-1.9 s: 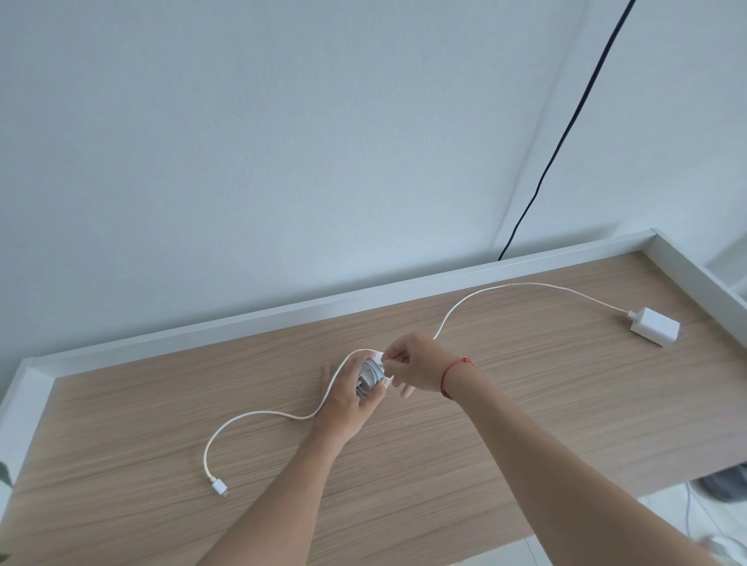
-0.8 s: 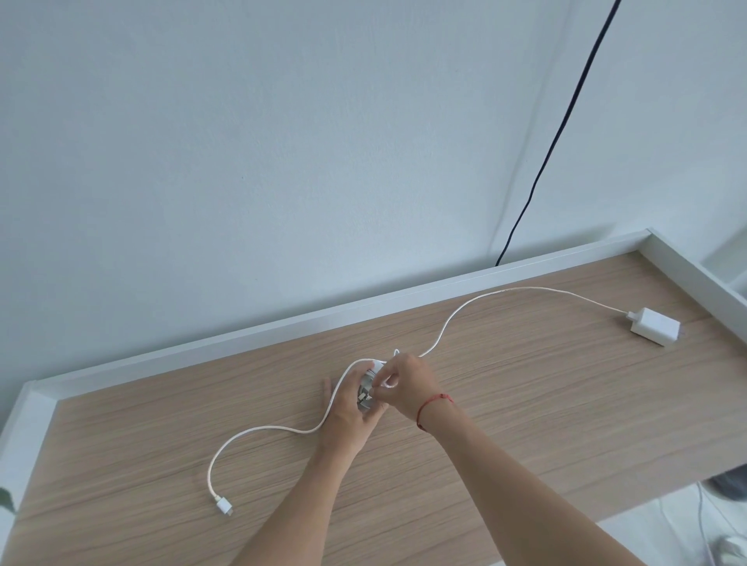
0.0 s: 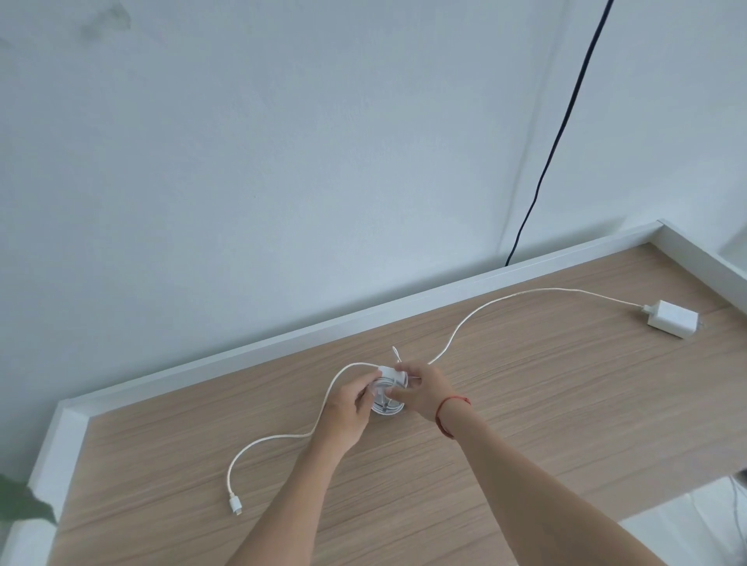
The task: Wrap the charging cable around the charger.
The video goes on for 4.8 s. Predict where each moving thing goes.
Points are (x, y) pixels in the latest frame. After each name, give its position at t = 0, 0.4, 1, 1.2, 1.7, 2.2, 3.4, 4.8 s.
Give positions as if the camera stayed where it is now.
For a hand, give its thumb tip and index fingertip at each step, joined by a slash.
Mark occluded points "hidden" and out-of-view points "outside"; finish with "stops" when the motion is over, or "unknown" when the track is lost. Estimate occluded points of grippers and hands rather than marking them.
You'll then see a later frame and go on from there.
white charger with cable: (389, 391) (390, 390) (408, 407) (423, 422) (427, 430) (460, 431) (509, 406) (545, 383)
left hand: (372, 389)/(379, 372) (366, 390)/(375, 372) (387, 411)/(392, 398) (401, 429)/(405, 415) (407, 435)/(415, 425) (448, 430)/(453, 416) (495, 382)/(509, 386) (537, 375)/(538, 361)
right hand: (386, 394)/(394, 368) (387, 388)/(392, 364) (408, 414)/(410, 383) (423, 427)/(432, 376) (428, 439)/(433, 419) (467, 432)/(458, 419) (520, 417)/(510, 419) (561, 387)/(552, 390)

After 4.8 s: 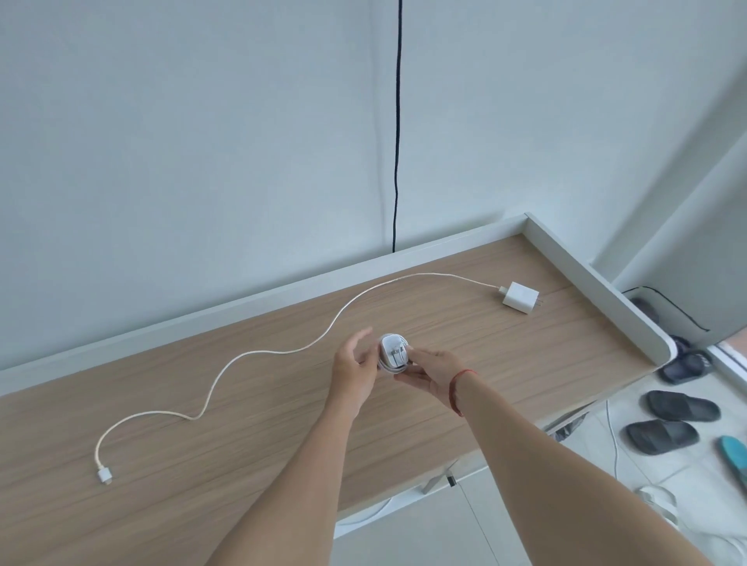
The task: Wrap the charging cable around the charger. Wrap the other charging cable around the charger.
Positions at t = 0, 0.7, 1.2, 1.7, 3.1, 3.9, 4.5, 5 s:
white charger with cable: (394, 352) (491, 321) (494, 323) (492, 326) (496, 318) stops
white charger with cable: (521, 298) (521, 298) (521, 298) (521, 298) (521, 298) (516, 287) (383, 254) (232, 247)
left hand: (379, 344)/(382, 332) (480, 315)/(481, 314) (487, 327)/(484, 315) (484, 327)/(480, 317) (455, 275)/(452, 266) (467, 276)/(462, 282) (345, 249)/(346, 269) (220, 245)/(230, 247)
right hand: (401, 354)/(395, 357) (496, 321)/(497, 322) (502, 329)/(499, 328) (493, 325)/(497, 319) (526, 274)/(527, 266) (508, 295)/(516, 283) (380, 272)/(380, 237) (240, 269)/(252, 220)

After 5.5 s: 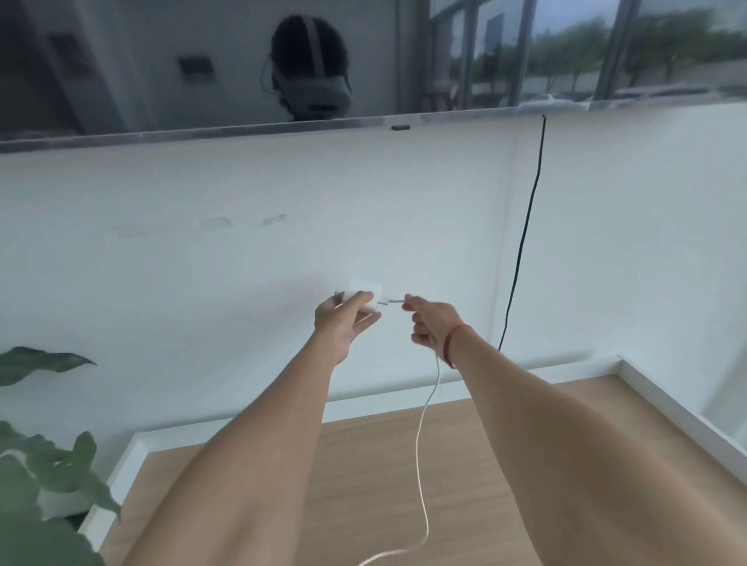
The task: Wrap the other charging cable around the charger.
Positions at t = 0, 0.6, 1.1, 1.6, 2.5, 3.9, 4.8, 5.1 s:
white charger with cable: (363, 296) (400, 283) (410, 282) (382, 270) (383, 237) (378, 179) (338, 194) (356, 198)
left hand: (372, 297)/(367, 297) (402, 277)/(374, 273) (410, 281)/(413, 278) (374, 266)/(373, 253) (371, 228)/(380, 225) (375, 163)/(386, 172) (364, 207)/(368, 216) (358, 182)/(371, 195)
right hand: (406, 299)/(403, 312) (423, 276)/(423, 294) (424, 271)/(427, 288) (401, 285)/(390, 286) (397, 238)/(399, 262) (371, 133)/(381, 163) (357, 198)/(370, 225) (347, 154)/(364, 171)

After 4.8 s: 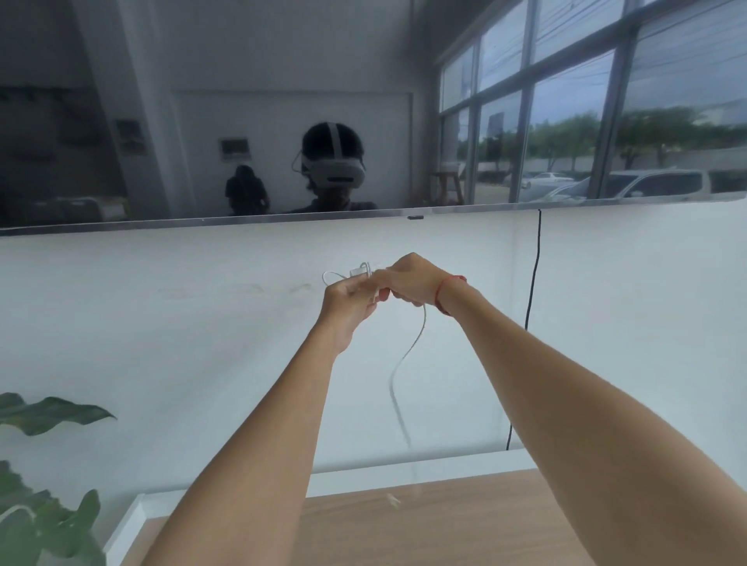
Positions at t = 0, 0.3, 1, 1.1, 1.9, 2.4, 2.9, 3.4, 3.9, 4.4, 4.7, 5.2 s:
white charger with cable: (362, 274) (377, 278) (377, 283) (369, 284) (383, 283) (377, 284) (382, 288) (392, 301) (407, 302) (399, 300) (393, 282) (369, 286)
left hand: (382, 283)/(386, 291) (378, 263)/(389, 273) (376, 273)/(385, 279) (375, 279)/(383, 284) (387, 271)/(396, 275) (381, 274)/(389, 277) (386, 276)/(394, 283) (398, 286)/(406, 295) (409, 292)/(415, 301) (407, 289)/(411, 298) (398, 274)/(404, 283) (376, 275)/(383, 280)
right hand: (376, 276)/(387, 299) (370, 241)/(383, 255) (386, 302)/(386, 324) (385, 283)/(391, 306) (401, 249)/(396, 275) (394, 255)/(388, 272) (413, 274)/(408, 279) (411, 288)/(407, 291) (425, 289)/(409, 287) (391, 263)/(387, 273) (404, 257)/(404, 268) (380, 311)/(382, 324)

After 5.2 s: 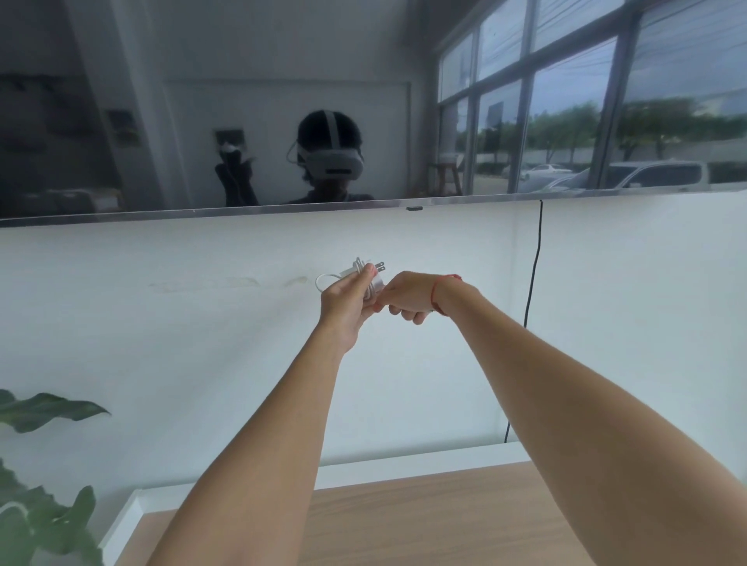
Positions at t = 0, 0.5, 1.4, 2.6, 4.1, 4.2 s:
white charger with cable: (366, 279) (368, 290) (384, 472) (394, 541) (387, 559) (388, 559)
left hand: (374, 268)/(381, 273) (381, 284)/(388, 295) (398, 493)/(394, 506) (397, 557)/outside outside outside
right hand: (378, 305)/(380, 318) (377, 315)/(384, 328) (400, 474)/(399, 478) (405, 545)/(408, 551) (395, 562)/(396, 564) (392, 560)/(396, 565)

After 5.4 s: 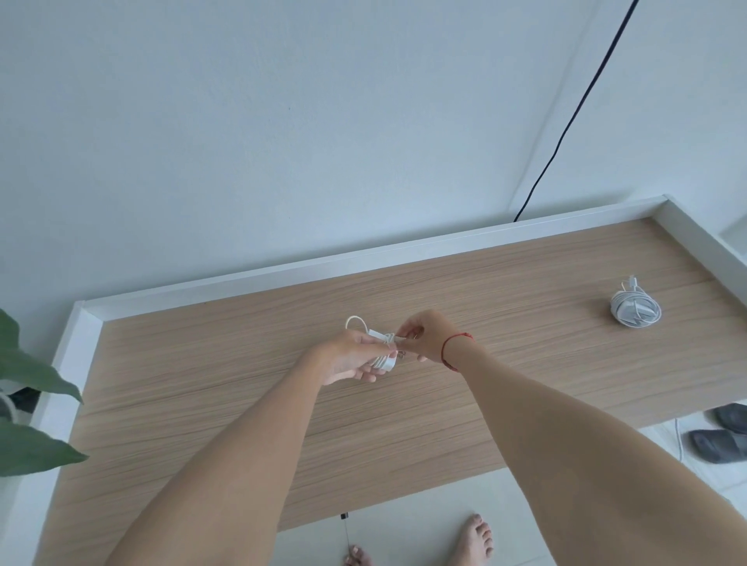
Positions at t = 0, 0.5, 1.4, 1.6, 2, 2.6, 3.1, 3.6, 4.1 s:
white charger with cable: (382, 351) (370, 335) (366, 344) (364, 344) (363, 344) (366, 344) stops
left hand: (396, 352)/(396, 361) (362, 332)/(364, 323) (361, 326)/(367, 328) (359, 328)/(367, 320) (365, 337)/(366, 320) (364, 336)/(365, 319) (363, 341)/(372, 325) (383, 343)/(375, 340) (359, 325)/(359, 332)
right hand: (392, 343)/(398, 343) (387, 349)/(389, 350) (370, 335)/(379, 349) (372, 337)/(375, 347) (378, 340)/(376, 345) (381, 330)/(381, 331) (382, 320)/(383, 335) (378, 318)/(382, 332) (373, 348)/(374, 340)

